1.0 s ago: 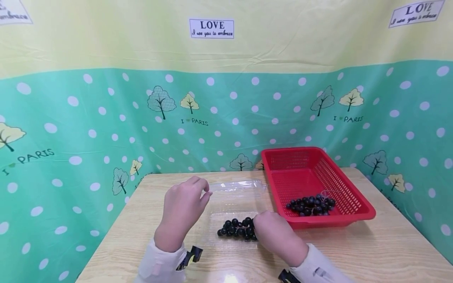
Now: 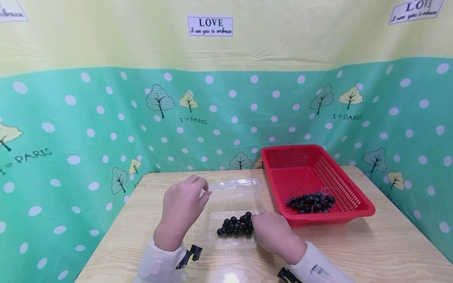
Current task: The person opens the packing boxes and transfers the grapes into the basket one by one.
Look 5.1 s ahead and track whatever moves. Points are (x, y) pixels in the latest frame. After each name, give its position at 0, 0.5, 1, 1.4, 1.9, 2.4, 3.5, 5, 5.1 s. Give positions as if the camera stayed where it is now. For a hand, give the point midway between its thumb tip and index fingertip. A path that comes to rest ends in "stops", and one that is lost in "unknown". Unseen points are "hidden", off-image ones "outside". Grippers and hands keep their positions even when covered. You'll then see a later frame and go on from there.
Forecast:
bunch of black grapes: (238, 225) (238, 226) (237, 225) (238, 227) (238, 226) (238, 225) (240, 221) (256, 203) (258, 200)
left hand: (204, 193) (204, 193) (204, 192) (204, 192) (204, 192) (203, 192) (203, 192) (198, 185) (198, 185)
right hand: (257, 231) (257, 232) (257, 232) (256, 231) (254, 228) (253, 224) (251, 219) (267, 201) (270, 199)

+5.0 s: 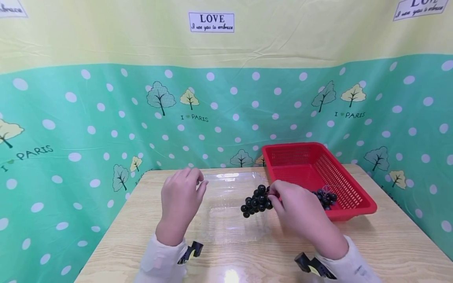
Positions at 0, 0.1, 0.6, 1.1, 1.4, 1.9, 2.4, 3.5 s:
bunch of black grapes: (258, 201) (260, 198) (278, 187) (297, 178) (301, 178) (302, 181) (303, 184) (302, 190)
right hand: (268, 200) (271, 197) (291, 187) (311, 176) (312, 176) (312, 179) (314, 183) (316, 192)

